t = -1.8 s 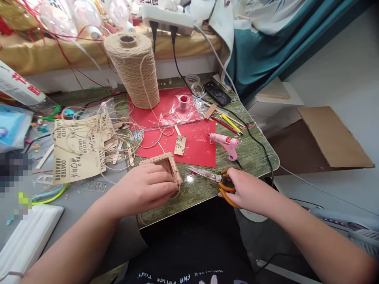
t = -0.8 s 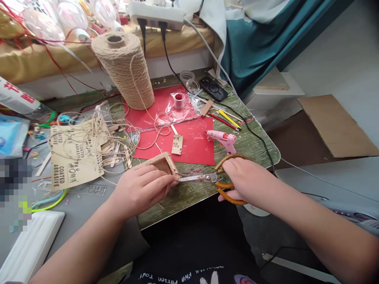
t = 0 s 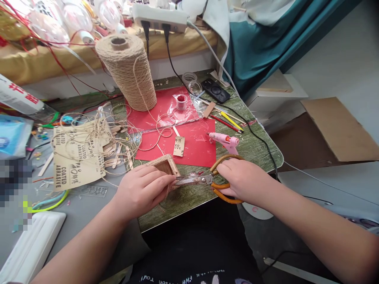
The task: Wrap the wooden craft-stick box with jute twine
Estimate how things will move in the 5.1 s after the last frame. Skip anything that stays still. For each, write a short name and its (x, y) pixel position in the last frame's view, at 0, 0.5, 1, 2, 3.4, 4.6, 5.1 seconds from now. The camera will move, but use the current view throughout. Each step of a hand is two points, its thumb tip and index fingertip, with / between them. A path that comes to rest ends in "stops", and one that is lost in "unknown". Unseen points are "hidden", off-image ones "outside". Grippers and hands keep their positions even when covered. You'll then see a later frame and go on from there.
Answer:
twine-wrapped craft-stick box: (161, 172) (161, 172) (162, 175) (164, 179) stops
orange-handled scissors: (210, 180) (209, 180) (220, 169) (213, 168) stops
pink hot glue gun: (226, 141) (226, 141) (226, 141) (226, 141) (226, 141) (225, 142) (206, 159)
jute twine strand: (167, 195) (166, 195) (153, 208) hidden (153, 206) stops
left hand: (169, 184)/(175, 180) (169, 184)/(175, 180) (165, 189)/(169, 187) (163, 177)/(166, 178) (162, 177)/(162, 177) stops
right hand: (218, 184)/(221, 178) (216, 179)/(223, 178) (222, 178)/(226, 175) (180, 196)/(172, 175) (173, 176)/(166, 157) (221, 151)/(226, 144) (198, 167)/(192, 157)

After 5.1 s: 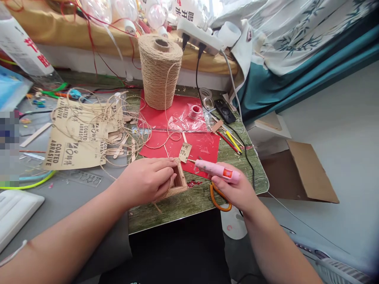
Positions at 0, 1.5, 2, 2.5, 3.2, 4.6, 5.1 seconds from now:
pink hot glue gun: (219, 171) hidden (209, 177) (213, 185) (216, 191) (241, 165) (241, 165)
jute twine strand: (158, 208) (156, 208) (157, 208) (157, 208) (158, 208) (184, 198) (179, 245)
left hand: (172, 178)/(173, 178) (173, 177)/(170, 178) (173, 178)/(170, 179) (173, 177)/(168, 179) (173, 177)/(169, 179) (179, 209)/(189, 213) (185, 222)/(193, 217)

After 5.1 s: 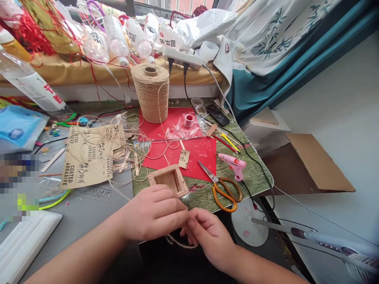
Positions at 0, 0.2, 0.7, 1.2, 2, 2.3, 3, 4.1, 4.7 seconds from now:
twine-wrapped craft-stick box: (169, 182) (168, 181) (169, 188) (170, 187) (171, 190) stops
jute twine strand: (181, 243) (191, 205) (182, 208) (184, 176) (183, 180) (181, 178) (181, 178) (181, 187) (182, 191)
left hand: (183, 220)/(191, 216) (180, 209)/(191, 206) (171, 175)/(175, 173) (170, 173)/(175, 169) (173, 179)/(180, 172) (172, 179)/(180, 172) (172, 178)/(178, 171) (176, 183)/(180, 178) (178, 186)/(181, 182)
right hand: (189, 219)/(183, 229) (200, 211)/(189, 211) (199, 187)/(198, 192) (189, 181)/(190, 187) (186, 185)/(184, 189) (187, 188)/(179, 179) (187, 188)/(178, 182) (182, 192)/(180, 186) (185, 197)/(183, 192)

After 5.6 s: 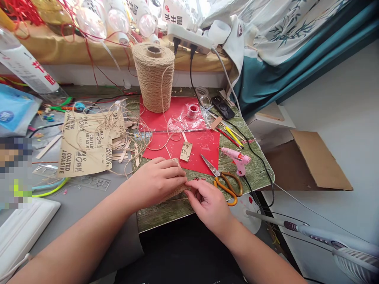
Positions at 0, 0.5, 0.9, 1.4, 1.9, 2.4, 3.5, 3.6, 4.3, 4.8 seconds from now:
twine-wrapped craft-stick box: (172, 180) (172, 180) (171, 180) (171, 180) (170, 185) (171, 184) (173, 174) (173, 174) (179, 175) (182, 175)
orange-handled scissors: (220, 175) (220, 175) (220, 175) (220, 175) (220, 175) (220, 175) (220, 175) (220, 175) (220, 176) (223, 185)
jute twine strand: (186, 185) (187, 184) (192, 190) (192, 189) (189, 205) (189, 204) (199, 209) (199, 209) (196, 208) (186, 209)
left hand: (184, 187)/(186, 185) (182, 185)/(185, 183) (180, 187)/(186, 186) (182, 188)/(184, 186) (178, 181)/(175, 182) (174, 179)/(169, 179) (189, 196)/(206, 192) (188, 196)/(200, 192) (185, 188)/(190, 186) (185, 181)/(188, 179)
right hand: (188, 192)/(184, 187) (190, 192)/(184, 188) (197, 195)/(199, 197) (197, 188)/(193, 181) (198, 194)/(203, 197) (205, 187)/(205, 188) (197, 188)/(199, 191) (206, 190)/(204, 194) (235, 194)/(229, 180) (233, 196)/(232, 189)

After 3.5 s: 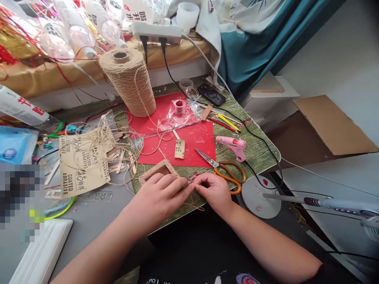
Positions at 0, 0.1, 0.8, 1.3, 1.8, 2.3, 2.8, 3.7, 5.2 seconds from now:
twine-wrapped craft-stick box: (161, 177) (162, 177) (168, 176) stops
orange-handled scissors: (219, 166) (219, 166) (219, 167) (222, 175) (220, 178) (215, 176) (214, 175) (211, 176) (216, 168)
jute twine strand: (194, 205) (194, 205) (190, 206) (179, 209) (177, 208) (176, 208) (175, 208) (175, 209) (162, 228)
left hand: (181, 195)/(197, 187) (180, 195)/(192, 189) (177, 187)/(181, 185) (176, 181)/(178, 179) (175, 179)/(177, 177) (174, 180)/(176, 178) (175, 181)/(177, 177) (174, 179)/(176, 177) (177, 187)/(181, 187)
right hand: (192, 184)/(195, 187) (200, 185)/(199, 189) (236, 182)/(228, 169) (232, 184)/(231, 179) (232, 185)/(232, 178) (230, 182)/(232, 176) (227, 180)/(229, 174) (221, 179)/(225, 172) (222, 176)/(227, 177)

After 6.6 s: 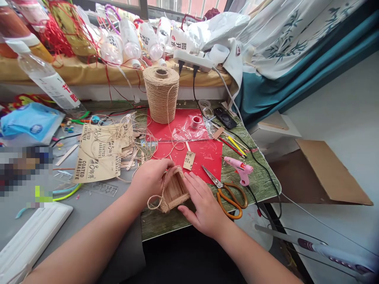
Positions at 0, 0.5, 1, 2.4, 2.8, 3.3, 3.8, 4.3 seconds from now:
twine-wrapped craft-stick box: (174, 189) (175, 189) (174, 187) (180, 189) (177, 191) (182, 188) (181, 190) (178, 190)
pink hot glue gun: (240, 167) (240, 167) (240, 167) (240, 167) (240, 167) (240, 167) (243, 165) (213, 174)
jute twine strand: (155, 202) (156, 202) (174, 252) (193, 209) (192, 181) (203, 201) (188, 208) (184, 205)
left hand: (177, 168)/(172, 169) (176, 170)/(173, 169) (183, 221)/(188, 216) (186, 194)/(188, 192) (180, 176)/(180, 169) (180, 193)/(193, 190) (179, 191)/(190, 189) (178, 192)/(186, 187)
right hand: (182, 206)/(184, 177) (189, 197)/(190, 176) (185, 262)/(185, 202) (212, 182)/(206, 184) (194, 181)/(192, 192) (218, 190)/(217, 188) (239, 168)/(239, 164) (208, 180)/(198, 172)

